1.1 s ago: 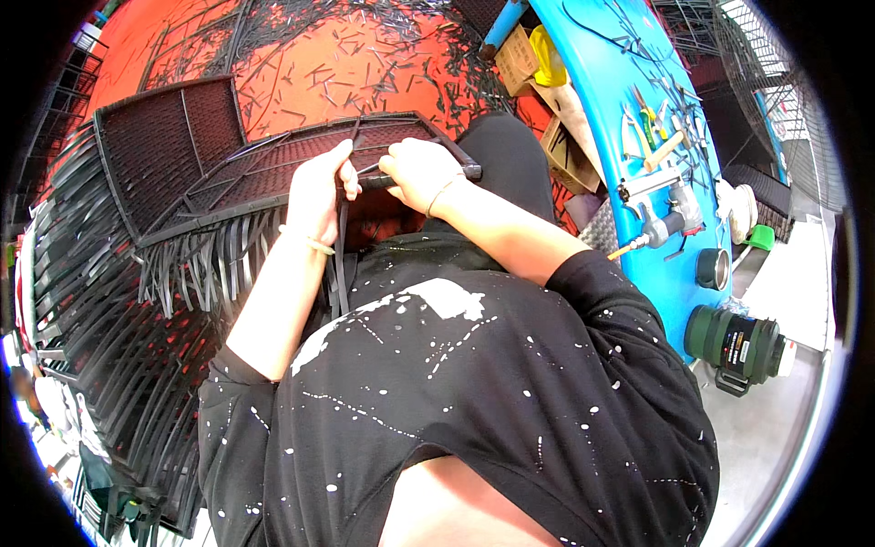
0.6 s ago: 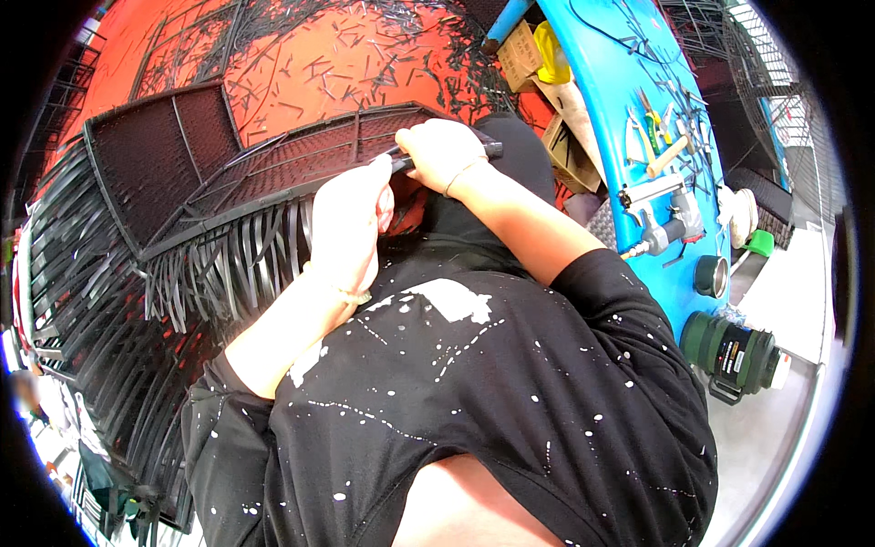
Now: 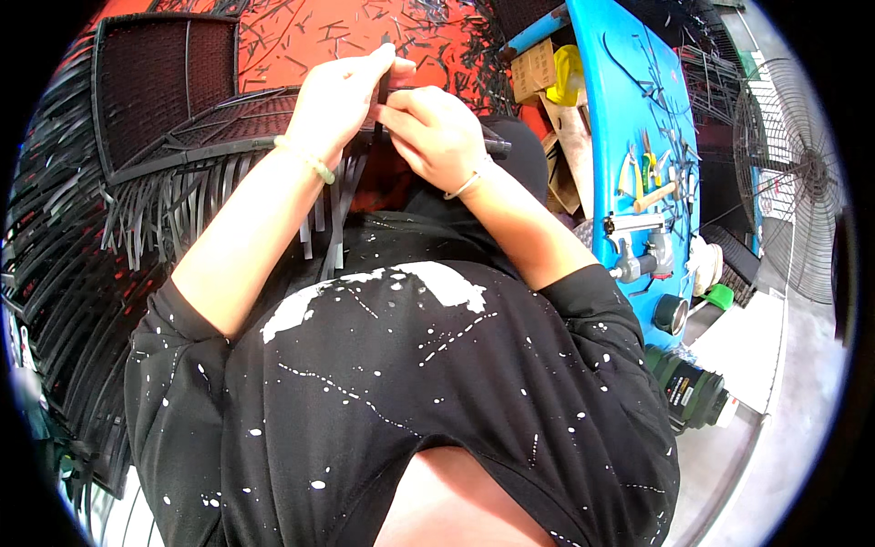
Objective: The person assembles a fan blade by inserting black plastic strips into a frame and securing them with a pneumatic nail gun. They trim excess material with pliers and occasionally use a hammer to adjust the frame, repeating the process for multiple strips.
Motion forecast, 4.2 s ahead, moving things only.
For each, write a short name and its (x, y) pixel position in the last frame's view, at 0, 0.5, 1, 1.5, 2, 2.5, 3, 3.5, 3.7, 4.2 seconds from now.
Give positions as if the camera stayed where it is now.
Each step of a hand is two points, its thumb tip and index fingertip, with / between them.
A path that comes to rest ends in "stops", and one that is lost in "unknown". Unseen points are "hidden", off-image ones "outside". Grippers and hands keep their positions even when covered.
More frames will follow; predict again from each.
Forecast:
black woven wicker frame: (232, 126) (226, 132) (221, 135) (219, 135) (224, 131) (246, 128) (252, 128) (257, 127) (251, 121) (249, 119)
black plastic strip: (383, 90) (385, 109) (389, 107) (387, 114) (376, 124) (365, 140) (362, 137) (356, 143) (367, 137) (350, 122)
left hand: (392, 51)/(406, 71) (362, 151)/(352, 110) (364, 156)/(354, 116) (363, 157)/(354, 118) (358, 162)/(355, 148) (354, 176)/(360, 153) (361, 151)/(361, 150) (365, 159)/(366, 159) (361, 132)/(360, 133) (354, 102)/(352, 115)
right hand: (394, 129)/(383, 113) (397, 95)/(391, 81) (388, 91)/(386, 89) (385, 109)/(383, 107) (380, 125)/(373, 121) (378, 147)/(375, 126) (373, 143)/(375, 127) (371, 142)/(372, 129) (372, 151)/(375, 130) (373, 157)/(378, 132)

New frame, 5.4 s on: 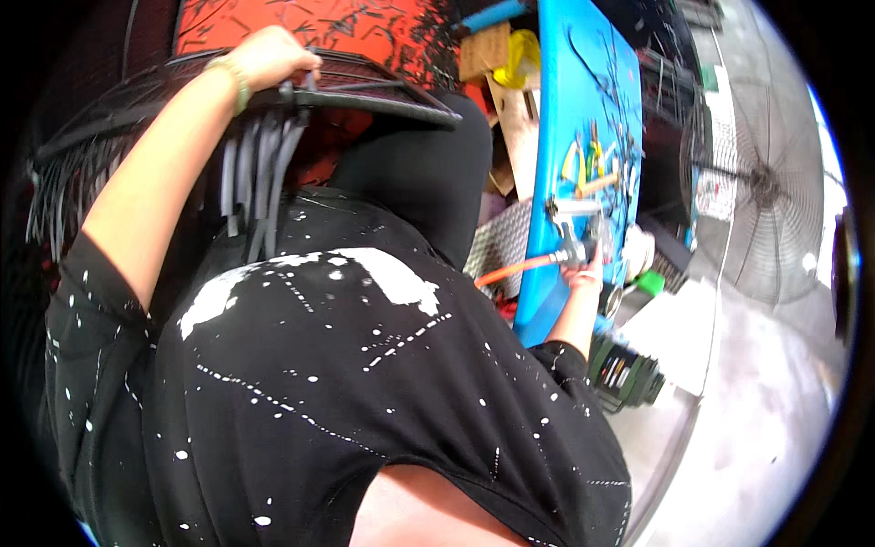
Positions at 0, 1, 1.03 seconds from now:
black plastic strip: (309, 82) (333, 74) (334, 73)
gray pneumatic nail gun: (585, 239) (421, 144) (412, 144)
right hand: (602, 242)/(581, 242) (441, 211)/(436, 145) (430, 210)/(426, 139)

